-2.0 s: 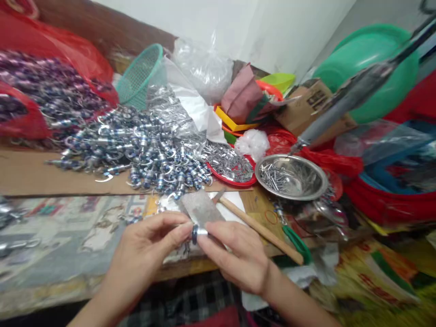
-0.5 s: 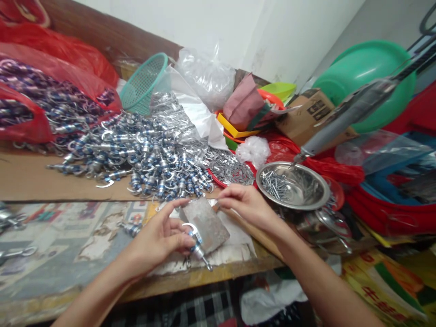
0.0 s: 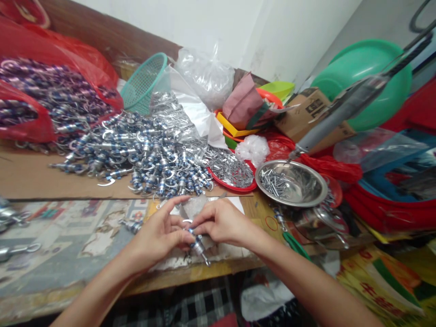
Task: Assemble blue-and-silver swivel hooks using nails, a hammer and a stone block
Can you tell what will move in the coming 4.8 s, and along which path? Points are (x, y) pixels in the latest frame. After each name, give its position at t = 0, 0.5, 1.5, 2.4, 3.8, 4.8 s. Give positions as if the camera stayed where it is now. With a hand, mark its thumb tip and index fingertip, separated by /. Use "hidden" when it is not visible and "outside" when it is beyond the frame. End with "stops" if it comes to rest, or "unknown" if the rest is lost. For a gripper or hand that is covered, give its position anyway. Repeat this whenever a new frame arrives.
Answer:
blue-and-silver swivel hook: (196, 241) (195, 241) (199, 236) (192, 227) (198, 237) (195, 238)
left hand: (196, 235)/(190, 200) (196, 234)/(190, 201) (195, 229)/(197, 230) (192, 231)/(195, 213) (197, 235)/(192, 215) (196, 234)/(192, 203)
right hand: (189, 234)/(185, 231) (237, 221)/(236, 215) (229, 195)/(223, 194) (202, 220)/(199, 219) (210, 213)/(206, 214) (204, 229)/(195, 235)

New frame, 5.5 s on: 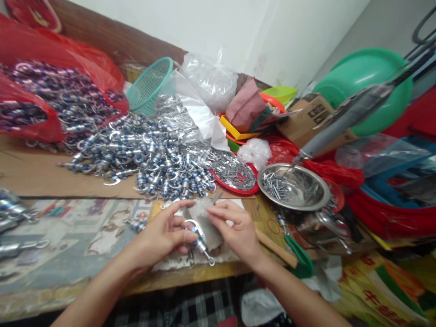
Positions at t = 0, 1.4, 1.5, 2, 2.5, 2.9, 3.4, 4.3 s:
blue-and-silver swivel hook: (198, 239) (204, 233) (207, 231) (208, 232) (203, 229) (210, 235) (210, 239) (203, 236)
left hand: (201, 234)/(196, 204) (199, 230)/(201, 231) (199, 229)/(203, 231) (199, 233)/(206, 230) (201, 234)/(206, 218) (201, 238)/(206, 236) (204, 238)/(208, 244) (201, 232)/(196, 209)
right hand: (213, 212)/(205, 210) (236, 189)/(230, 189) (241, 180)/(236, 179) (240, 175)/(238, 175) (208, 231)/(203, 228) (222, 252)/(206, 247) (225, 251)/(208, 249) (231, 176)/(234, 173)

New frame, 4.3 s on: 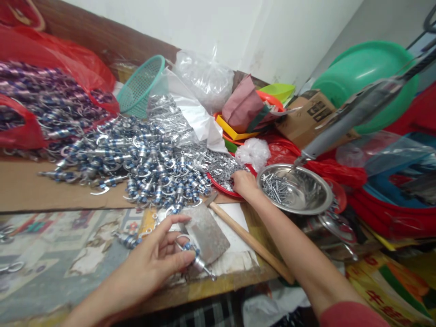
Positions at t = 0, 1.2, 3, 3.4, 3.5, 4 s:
blue-and-silver swivel hook: (195, 255) (185, 266) hidden outside stops
blue-and-silver swivel hook: (129, 240) (129, 240) (129, 240) (131, 246) (119, 245) (194, 242)
left hand: (194, 248)/(190, 220) (197, 254)/(196, 234) unknown
right hand: (228, 180)/(231, 175) (186, 282)/(187, 277) (234, 206)/(229, 200) (229, 181)/(227, 181) (229, 181)/(226, 181) (208, 225)/(204, 228)

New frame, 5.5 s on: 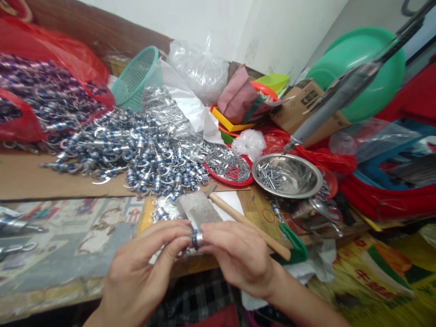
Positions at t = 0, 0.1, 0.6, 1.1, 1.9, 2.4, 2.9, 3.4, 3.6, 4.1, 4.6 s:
blue-and-silver swivel hook: (196, 238) (195, 240) (191, 248) (191, 248) (191, 246) (193, 236) (193, 240) (193, 235) stops
left hand: (186, 240)/(194, 238) (184, 239)/(192, 238) (188, 244)/(195, 244) (184, 248)/(199, 237) (187, 242)/(193, 242) (189, 234)/(181, 207) (192, 231)/(186, 199) stops
right hand: (211, 245)/(197, 241) (206, 244)/(198, 235) (196, 247)/(185, 246) (200, 245)/(188, 247) (210, 256)/(191, 251) (205, 223)/(199, 223) (231, 174)/(225, 169) (207, 213)/(196, 214) (203, 230)/(191, 235) (192, 222)/(193, 229) (196, 212)/(189, 212)

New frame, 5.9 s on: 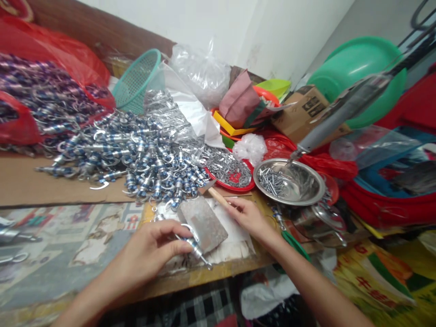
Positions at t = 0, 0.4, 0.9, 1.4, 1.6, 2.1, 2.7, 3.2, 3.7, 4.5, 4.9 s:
left hand: (193, 243)/(194, 241) (190, 230)/(194, 237) (189, 238)/(195, 232) (190, 237)/(194, 232) (189, 236)/(189, 217) (188, 239)/(194, 230) (196, 244)/(199, 235) (198, 241)/(187, 207) (192, 241)/(184, 202) stops
right hand: (228, 202)/(221, 196) (229, 177)/(229, 171) (237, 178)/(237, 172) (231, 172)/(231, 169) (219, 187)/(215, 186) (197, 238)/(194, 235) (215, 253)/(195, 245) (238, 180)/(230, 179) (215, 200)/(210, 202) (218, 207)/(211, 200) (240, 223)/(235, 212)

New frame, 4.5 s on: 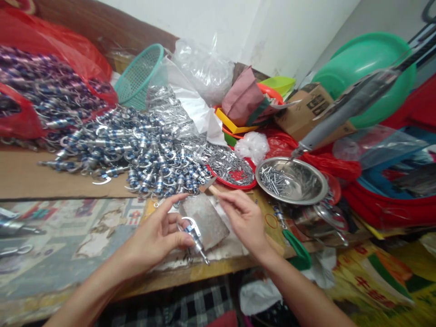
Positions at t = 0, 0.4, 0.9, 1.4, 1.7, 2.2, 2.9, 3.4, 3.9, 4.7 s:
wooden-handled hammer: (245, 219) (249, 218) (260, 256) (246, 211) stops
blue-and-silver swivel hook: (195, 238) (195, 237) (195, 238) (196, 237) (197, 235) (201, 235) (196, 238) (199, 240) (197, 242) (198, 246)
left hand: (195, 236)/(188, 198) (194, 236)/(187, 199) (194, 234)/(187, 198) (190, 234)/(195, 232) (191, 230)/(196, 233) (194, 233)/(204, 233) (194, 236)/(203, 238) (199, 236)/(199, 248) (194, 234)/(197, 238) (188, 250)/(197, 239)
right hand: (220, 205)/(214, 197) (242, 221)/(237, 210) (257, 259)/(239, 237) (230, 175)/(225, 170) (221, 167)/(219, 167) (234, 167)/(232, 170) (203, 240)/(201, 239) (223, 251)/(203, 245) (215, 252)/(199, 247) (210, 245)/(202, 252)

